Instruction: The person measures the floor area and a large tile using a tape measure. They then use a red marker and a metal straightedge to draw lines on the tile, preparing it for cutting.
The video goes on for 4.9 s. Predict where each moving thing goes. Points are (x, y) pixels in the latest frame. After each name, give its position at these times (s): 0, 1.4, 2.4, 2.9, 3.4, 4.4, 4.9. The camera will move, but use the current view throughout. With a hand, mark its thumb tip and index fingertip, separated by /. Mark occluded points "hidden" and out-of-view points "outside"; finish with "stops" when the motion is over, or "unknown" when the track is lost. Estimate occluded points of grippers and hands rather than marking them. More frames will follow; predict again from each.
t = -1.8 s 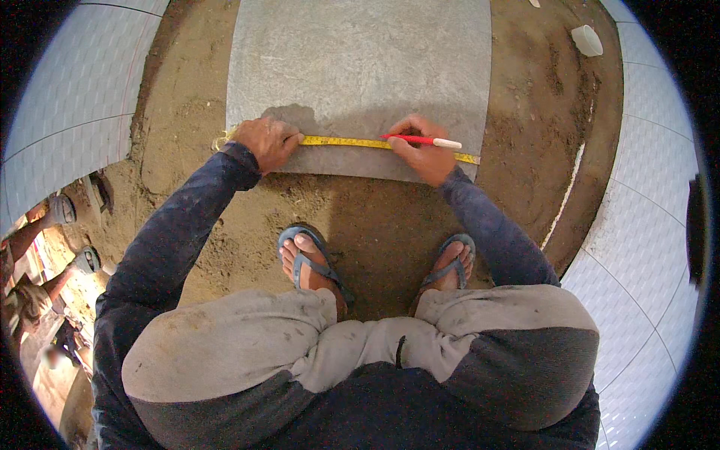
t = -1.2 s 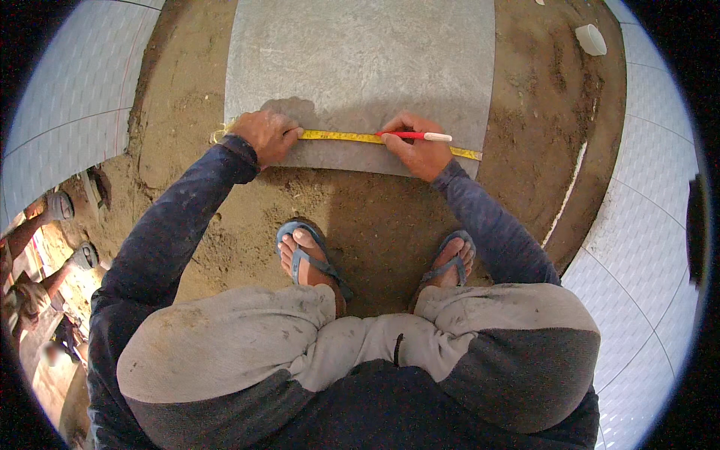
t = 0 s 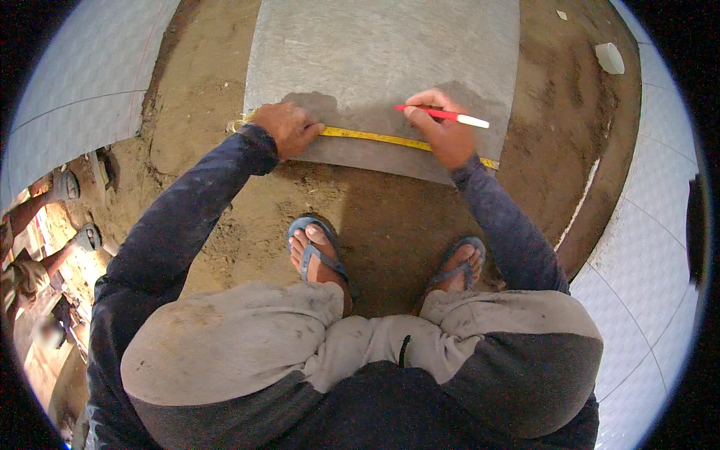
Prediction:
pink tape measure with yellow blade: (362, 135) (365, 136) (376, 133) (482, 60) (597, 55) (603, 52) (602, 51)
red marker with white cap: (443, 115) (452, 105) (493, 123) (594, 188) (634, 104) (566, 98) (566, 98)
left hand: (320, 129)/(304, 132) (319, 129)/(308, 129) (316, 129)/(301, 132) (401, 27)/(365, 37) outside (564, 2)/(558, 2) (564, 1)/outside
right hand: (410, 111)/(412, 110) (423, 103)/(424, 102) (466, 116)/(465, 115) (601, 177)/(595, 164) (628, 88)/(618, 83) (564, 88)/(553, 90) (565, 89)/(555, 91)

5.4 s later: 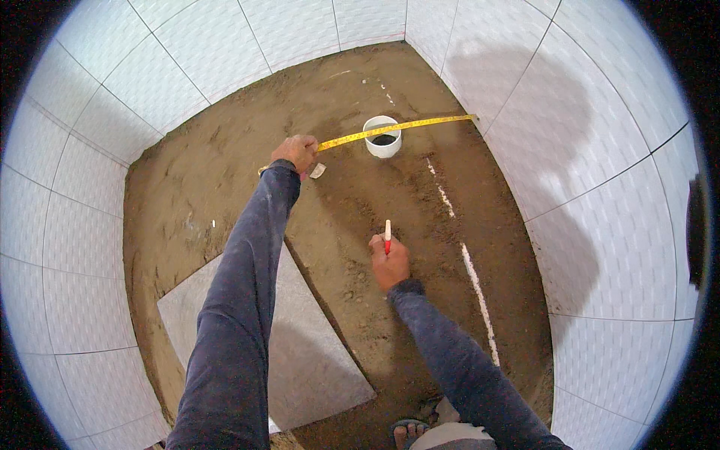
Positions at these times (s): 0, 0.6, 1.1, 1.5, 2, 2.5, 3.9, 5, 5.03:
pink tape measure with yellow blade: (378, 132) (376, 133) (377, 131) (379, 130) (276, 321) (292, 416) (272, 412) (280, 409) (280, 409)
red marker with white cap: (387, 238) (386, 238) (387, 238) (390, 239) (455, 271) (413, 356) (270, 403) (276, 393) (283, 397)
left hand: (313, 150)/(313, 153) (310, 149)/(310, 154) (312, 149)/(312, 154) (312, 150)/(311, 156) (212, 342)/(210, 347) (231, 428)/(233, 433) (242, 422)/(242, 419) stops
right hand: (375, 238)/(375, 244) (375, 239)/(374, 246) (376, 237)/(376, 245) (377, 235)/(379, 245) (439, 257)/(432, 257) (392, 365)/(394, 364) (262, 416)/(268, 412) (268, 404)/(272, 400) (273, 406)/(277, 401)

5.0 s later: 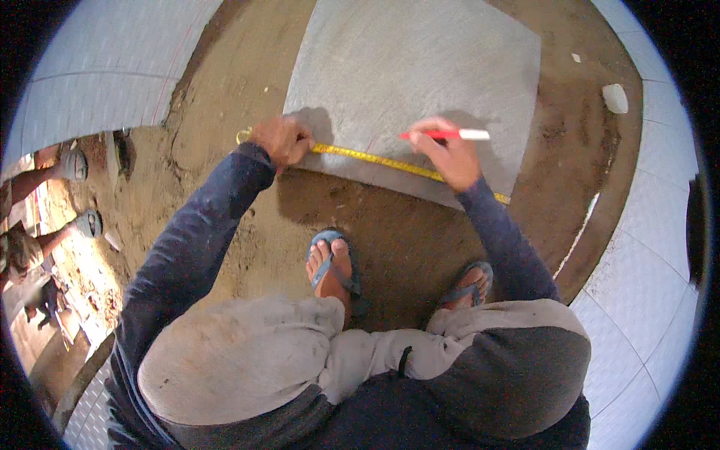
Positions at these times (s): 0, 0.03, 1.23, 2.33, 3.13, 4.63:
pink tape measure with yellow blade: (376, 160) (375, 160) (599, 109) (586, 112) (593, 117) (597, 106)
red marker with white cap: (446, 134) (454, 144) (577, 168) (565, 165) (574, 166) (581, 183)
left hand: (311, 144)/(304, 142) (311, 144)/(305, 141) (568, 145)/(559, 148) (484, 274)/(495, 270) (456, 254)/(476, 261) (570, 114)/(567, 93)
right hand: (418, 139)/(417, 138) (430, 145)/(427, 144) (571, 174)/(551, 168) (556, 166)/(551, 168) (569, 167)/(565, 170) (582, 183)/(582, 185)

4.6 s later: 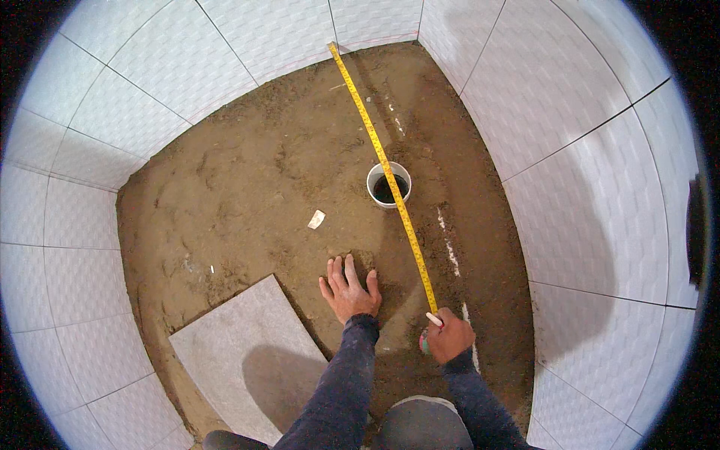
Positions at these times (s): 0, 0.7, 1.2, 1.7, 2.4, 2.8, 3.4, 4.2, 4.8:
pink tape measure with yellow blade: (397, 197) (400, 200) (401, 204) (401, 206) (401, 206) (401, 206) (402, 206) (372, 348) (290, 410)
red marker with white cap: (435, 321) (434, 320) (436, 320) (435, 320) (436, 320) (436, 319) (439, 316) (399, 391) (335, 431)
right hand: (434, 323)/(438, 319) (435, 323)/(437, 321) (435, 321)/(437, 319) (435, 321)/(437, 320) (436, 321)/(438, 321) (436, 319)/(438, 320) (436, 316)/(438, 316) (380, 389)/(377, 388) (317, 436)/(319, 430)

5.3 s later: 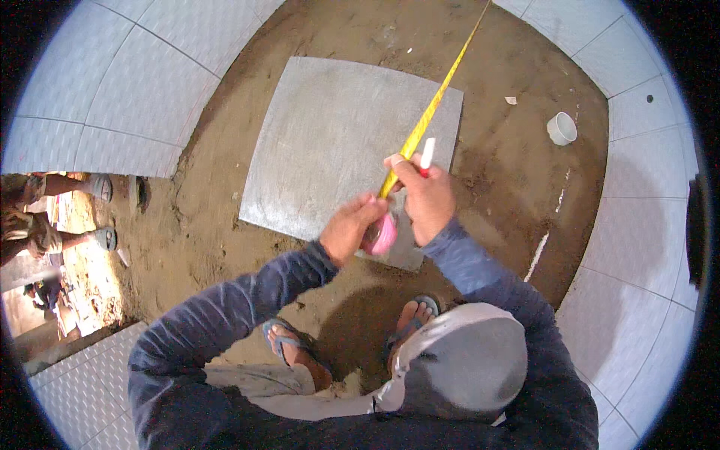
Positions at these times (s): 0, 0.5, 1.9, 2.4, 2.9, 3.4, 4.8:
pink tape measure with yellow blade: (416, 135) (419, 213) (405, 195) (402, 208) (408, 203) (399, 198) (399, 192)
red marker with white cap: (426, 160) (440, 204) (413, 208) (421, 194) (429, 180) (416, 179) (423, 199)
left hand: (382, 204)/(391, 211) (371, 297)/(374, 311) (367, 293)/(371, 307) (368, 282)/(372, 295) (382, 271)/(387, 283) (374, 271)/(379, 282) (375, 268)/(377, 277)
right hand: (397, 162)/(393, 175) (418, 205)/(418, 213) (393, 212)/(398, 225) (402, 203)/(408, 211) (411, 188)/(414, 195) (401, 189)/(405, 196) (409, 200)/(411, 200)

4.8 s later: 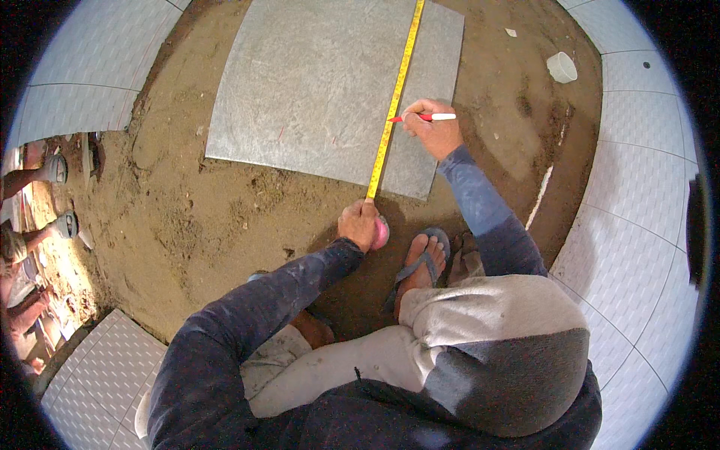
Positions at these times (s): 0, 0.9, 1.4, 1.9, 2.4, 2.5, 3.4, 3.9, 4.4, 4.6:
red marker with white cap: (424, 117) (433, 101) (422, 115) (420, 118) (444, 129) (446, 135) (425, 169) (412, 179) (410, 181) (405, 183)
right hand: (408, 117)/(410, 119) (416, 98)/(416, 100) (404, 116)/(408, 119) (404, 118)/(408, 119) (427, 123)/(426, 127) (429, 131)/(428, 134) (408, 168)/(408, 170) (396, 179)/(399, 178) (395, 181)/(396, 180) (390, 184)/(391, 181)

